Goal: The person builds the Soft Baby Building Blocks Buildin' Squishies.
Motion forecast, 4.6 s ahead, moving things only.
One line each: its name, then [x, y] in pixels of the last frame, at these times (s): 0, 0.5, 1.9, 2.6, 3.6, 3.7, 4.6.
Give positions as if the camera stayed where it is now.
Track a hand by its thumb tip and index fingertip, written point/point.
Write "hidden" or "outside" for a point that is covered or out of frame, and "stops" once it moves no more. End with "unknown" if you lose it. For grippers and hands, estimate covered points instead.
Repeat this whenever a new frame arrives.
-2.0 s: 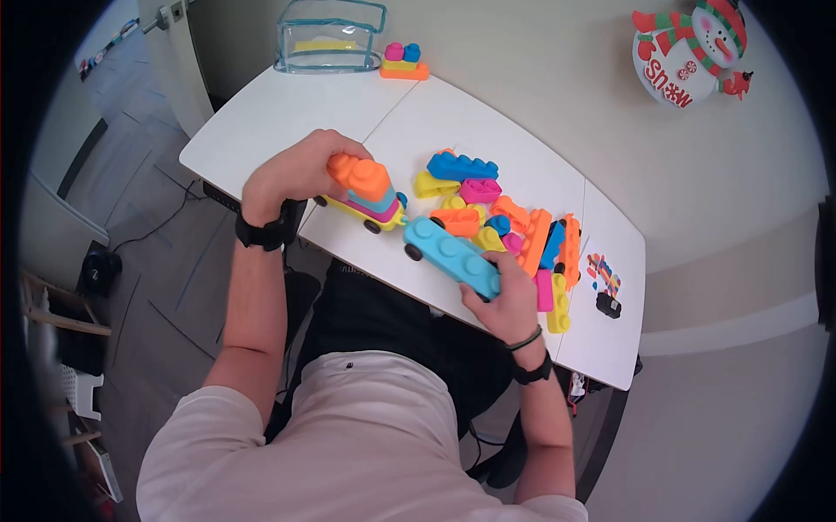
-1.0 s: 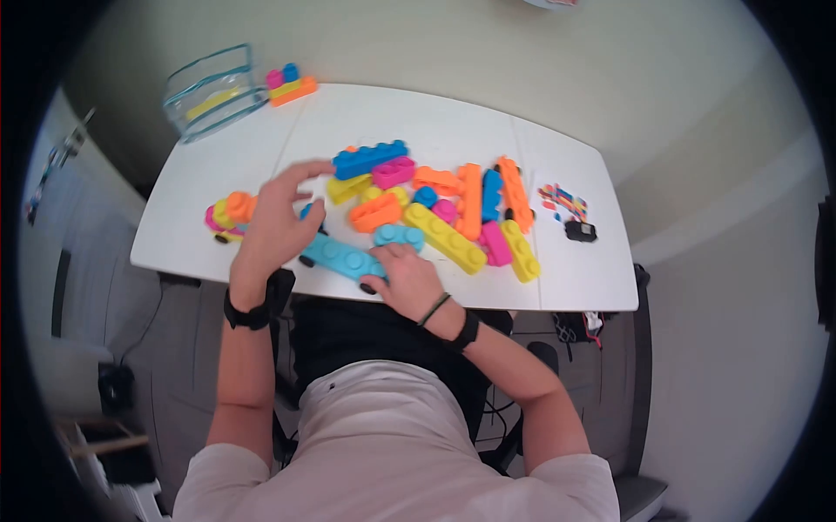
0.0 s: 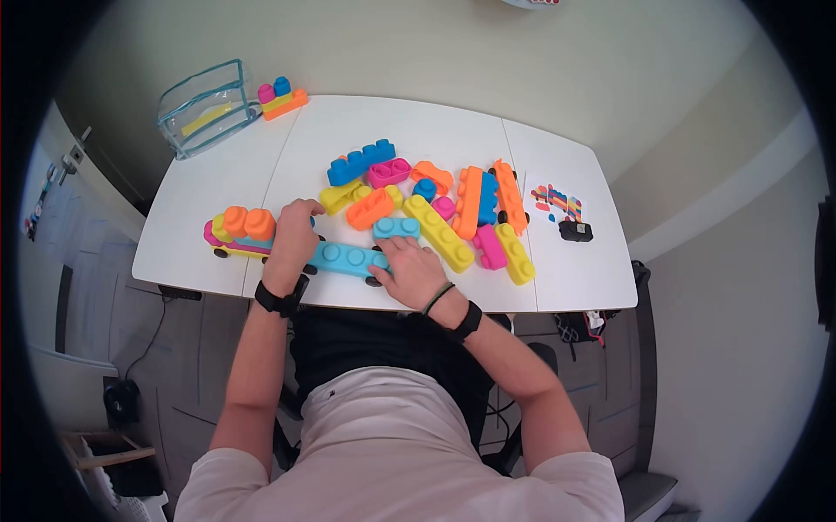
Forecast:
light blue wheeled base: [347, 260] [361, 275] stops
long orange block: [468, 202] [469, 192] [348, 256] [346, 255] [361, 266] stops
yellow three-stud block: [515, 254] [515, 254] [515, 254] [515, 254] [508, 243] [508, 242] [378, 249]
small blue block: [312, 222] [336, 226] [332, 221] [332, 221] [340, 222] [340, 224] [339, 205]
left hand: [303, 224]/[319, 203] [331, 216]/[334, 199] [302, 247]/[318, 224] [297, 240]/[316, 224] [329, 229]/[345, 212] [329, 227]/[345, 210] [335, 213]/[335, 184]
right hand: [373, 265]/[380, 238] [456, 216]/[485, 216] [388, 245]/[392, 249] [373, 277]/[382, 245] [511, 261]/[520, 246] [511, 261]/[520, 247] [396, 271]/[395, 232]

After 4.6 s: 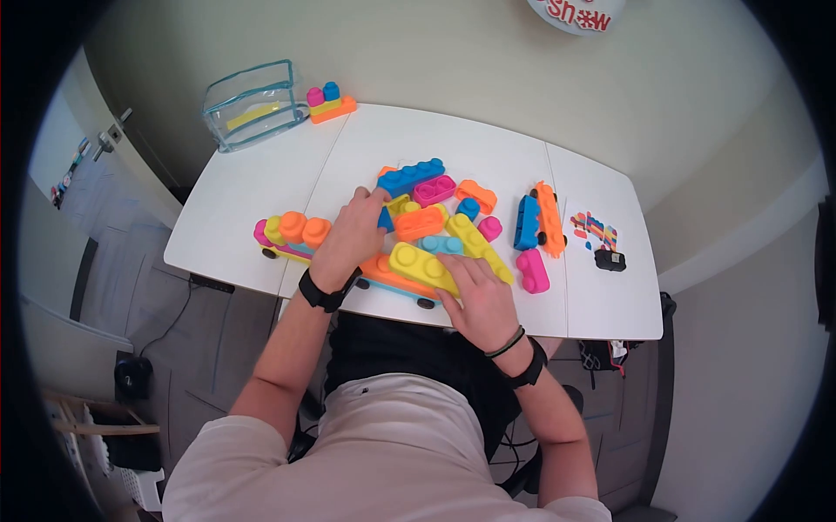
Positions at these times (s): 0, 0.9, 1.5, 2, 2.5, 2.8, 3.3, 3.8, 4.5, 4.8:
small blue block: [385, 218] [363, 247] [374, 248] [368, 246] [365, 251] [365, 251] [365, 251] [365, 251] hidden hidden
pink two-stud block: [434, 191] [434, 191] [434, 191] [434, 191] [450, 187] [474, 173] [367, 190] [374, 225] [399, 246] [402, 252]
pink two-stud block: [532, 270] [532, 270] [532, 270] [535, 262] [539, 254] [572, 245] [519, 242] [491, 234] [439, 253] [433, 266]
left hand: [382, 225]/[385, 198] [366, 263]/[379, 237] [374, 265]/[393, 237] [378, 257]/[392, 231] [442, 201]/[431, 193] [450, 175]/[453, 167] [398, 195]/[366, 160] [369, 240]/[375, 188] [384, 261]/[403, 228] [396, 270]/[405, 230]
right hand: [440, 289]/[443, 251] [430, 290]/[422, 249] [434, 291]/[433, 246] [491, 270]/[516, 243] [542, 263]/[547, 239] [573, 263]/[581, 228] [529, 235]/[533, 208] [491, 230]/[492, 209] [448, 245]/[442, 231] [413, 272]/[432, 244]

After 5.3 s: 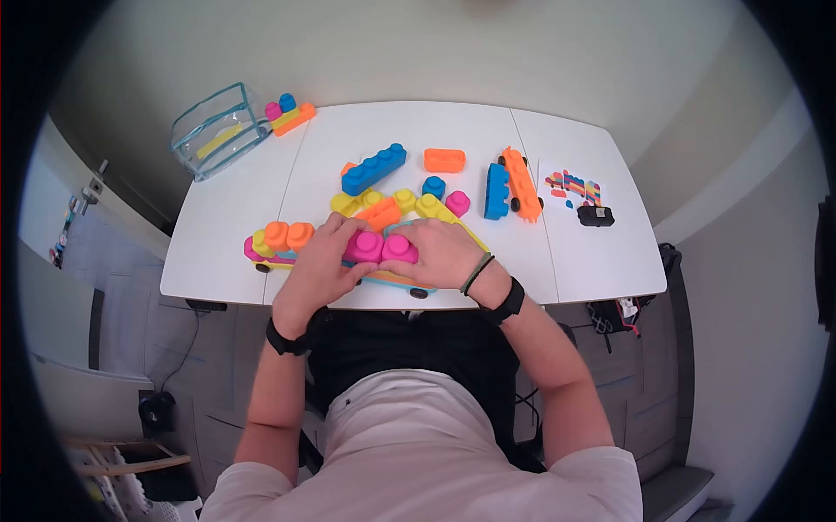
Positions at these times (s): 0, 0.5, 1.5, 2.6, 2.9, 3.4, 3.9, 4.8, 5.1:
pink two-stud block: [364, 247] [358, 237] [346, 230] stops
pink two-stud block: [400, 249] [406, 237] [396, 239] [388, 238] [398, 236] [392, 235] [374, 247] stops
long blue four-stud block: [374, 168] [374, 168] [374, 168] [378, 164] [371, 155] [369, 158] [373, 201] [356, 220] [373, 226]
left hand: [374, 264]/[368, 227] [369, 253]/[356, 217] [354, 185]/[349, 176] [385, 189]/[362, 202] [373, 181]/[356, 178] [350, 183]/[345, 165] [329, 202]/[317, 189] [318, 222]/[320, 192] [330, 224]/[331, 193]
right hand: [385, 267]/[392, 240] [390, 249]/[413, 219] [411, 267]/[375, 230] [410, 264]/[384, 229] [409, 266]/[386, 226] [408, 252]/[398, 217] [407, 228]/[411, 179] [389, 248]/[374, 199] [413, 245]/[400, 198]

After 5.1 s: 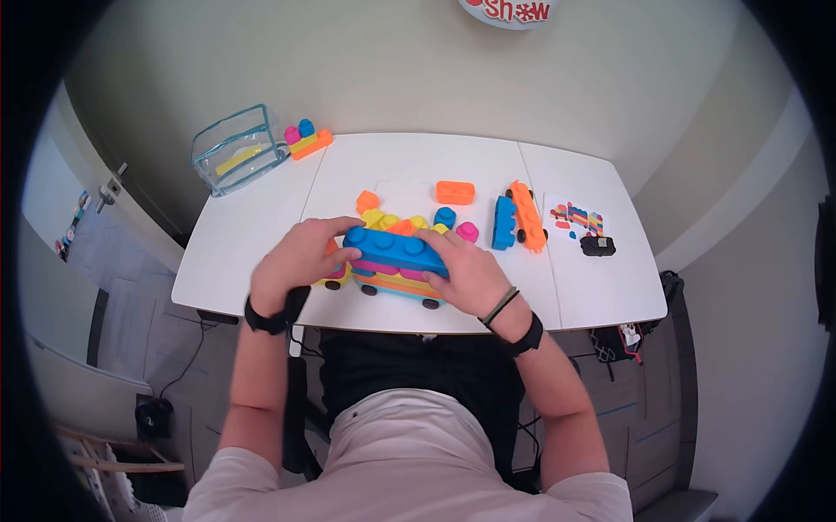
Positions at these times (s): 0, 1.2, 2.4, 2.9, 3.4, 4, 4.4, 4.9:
yellow block train engine: [332, 274] [332, 274] [332, 274] [332, 274] [297, 264] [298, 264] [273, 250] [261, 233]
light blue wheeled base: [398, 294] [398, 294] [398, 294] [398, 294] [398, 294] [398, 294] [398, 294] [355, 284]
long orange block: [398, 287] [398, 287] [398, 287] [398, 287] [398, 287] [398, 287] [398, 287] [361, 277]
yellow three-stud block: [405, 282] [405, 282] [405, 282] [405, 282] [405, 282] [405, 282] [405, 282] [368, 271]
pink two-stud block: [414, 274] [414, 274] [414, 274] [414, 274] [414, 274] [414, 274] [414, 274] [374, 262]
long blue four-stud block: [396, 251] [448, 256] [413, 249] [413, 249] [413, 249] [413, 249] [413, 249] [355, 245]
small orange block: [367, 202] [387, 167] [342, 226] [327, 225] [322, 223] [322, 223] [322, 223] [279, 221]
orange wheeled base: [528, 215] [528, 215] [524, 206] [528, 215] [536, 221] [534, 220] [504, 221] [433, 289]
left hand: [351, 248]/[353, 219] [376, 178]/[383, 147] [335, 234]/[354, 216] [338, 227]/[349, 202] [267, 260]/[279, 231] [288, 260]/[289, 238] [254, 242]/[269, 218] [355, 262]/[361, 219]
right hand: [428, 272]/[418, 227] [459, 274]/[456, 240] [505, 220]/[523, 198] [523, 233]/[541, 223] [532, 241]/[546, 233] [532, 242]/[545, 232] [520, 245]/[530, 222] [462, 295]/[457, 280]

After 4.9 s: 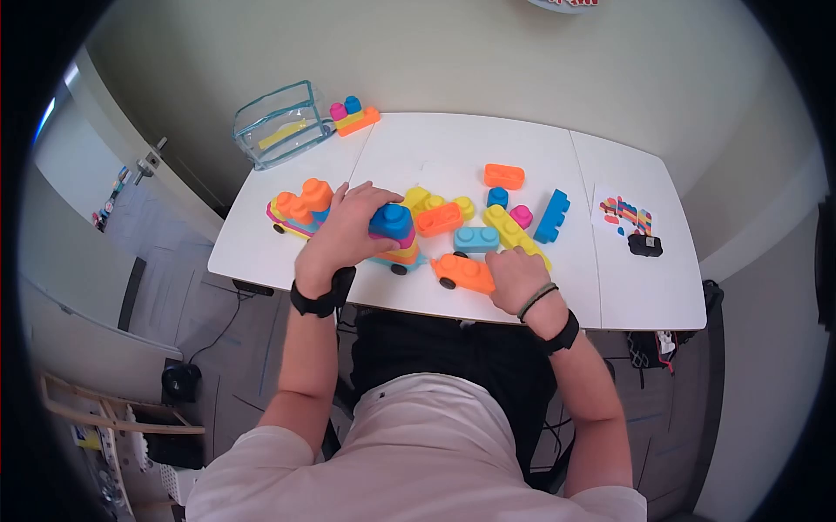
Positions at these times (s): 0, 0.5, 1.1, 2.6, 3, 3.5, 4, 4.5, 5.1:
light blue wheeled base: [388, 262] [368, 257] stops
long orange block: [395, 256] [372, 251] [372, 249] [376, 253] stops
yellow three-stud block: [401, 249] [381, 245] stops
pink two-stud block: [402, 239] [379, 234] [377, 230] [379, 233] stops
long blue four-stud block: [384, 221] [365, 210] [358, 206] [380, 214] [374, 212] [373, 212] [368, 211] [363, 213] [360, 214]
small orange block: [316, 194] [294, 194] [289, 195] [294, 193] stops
orange wheeled base: [470, 274] [445, 269] [442, 267] [446, 266] [446, 266] [437, 275] stops
blue three-stud block: [551, 215] [551, 215] [551, 215] [551, 215] [551, 215] [554, 212] [544, 204] [448, 254] [432, 258]
left hand: [390, 240]/[399, 195] [367, 240]/[372, 204] [365, 234]/[365, 195] [378, 238]/[373, 204] stops
right hand: [499, 283]/[497, 267] [468, 292]/[468, 262] [465, 290]/[464, 261] [471, 280]/[467, 251] [468, 279]/[466, 254] [538, 221]/[565, 224] [545, 222]/[567, 207] [472, 275]/[471, 244] [461, 280]/[451, 261]

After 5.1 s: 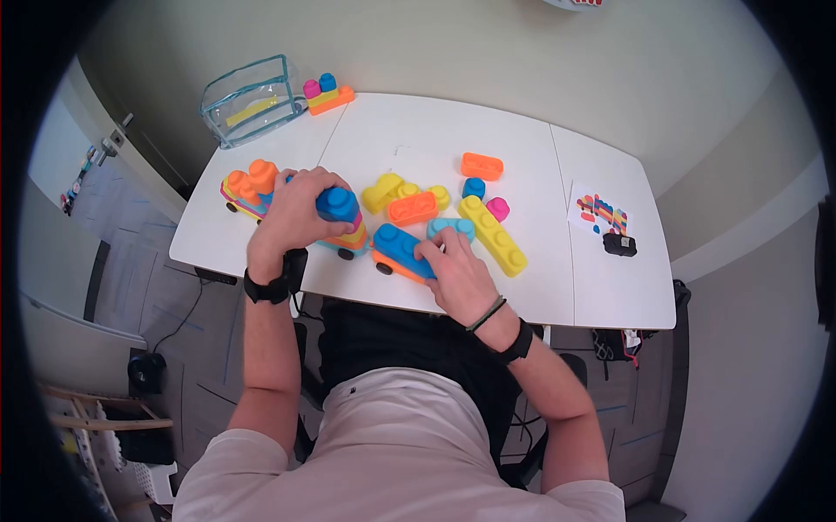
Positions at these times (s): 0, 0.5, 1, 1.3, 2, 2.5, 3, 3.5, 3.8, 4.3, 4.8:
small yellow block: [439, 197] [439, 197] [439, 197] [439, 195] [454, 257] [451, 256] [449, 260] [449, 260] hidden hidden hidden
orange two-stud block: [411, 207] [411, 207] [411, 207] [411, 207] [411, 207] [411, 207] [416, 202] [396, 224] [376, 234] stops
right hand: [434, 274]/[424, 254] [443, 271]/[422, 257] [455, 190]/[446, 171] [449, 204]/[436, 182] [465, 264]/[453, 240] [460, 260]/[450, 240] [433, 206]/[432, 182] [394, 237]/[390, 205] [368, 247]/[380, 220] [377, 250]/[379, 216] [378, 256]/[374, 220]

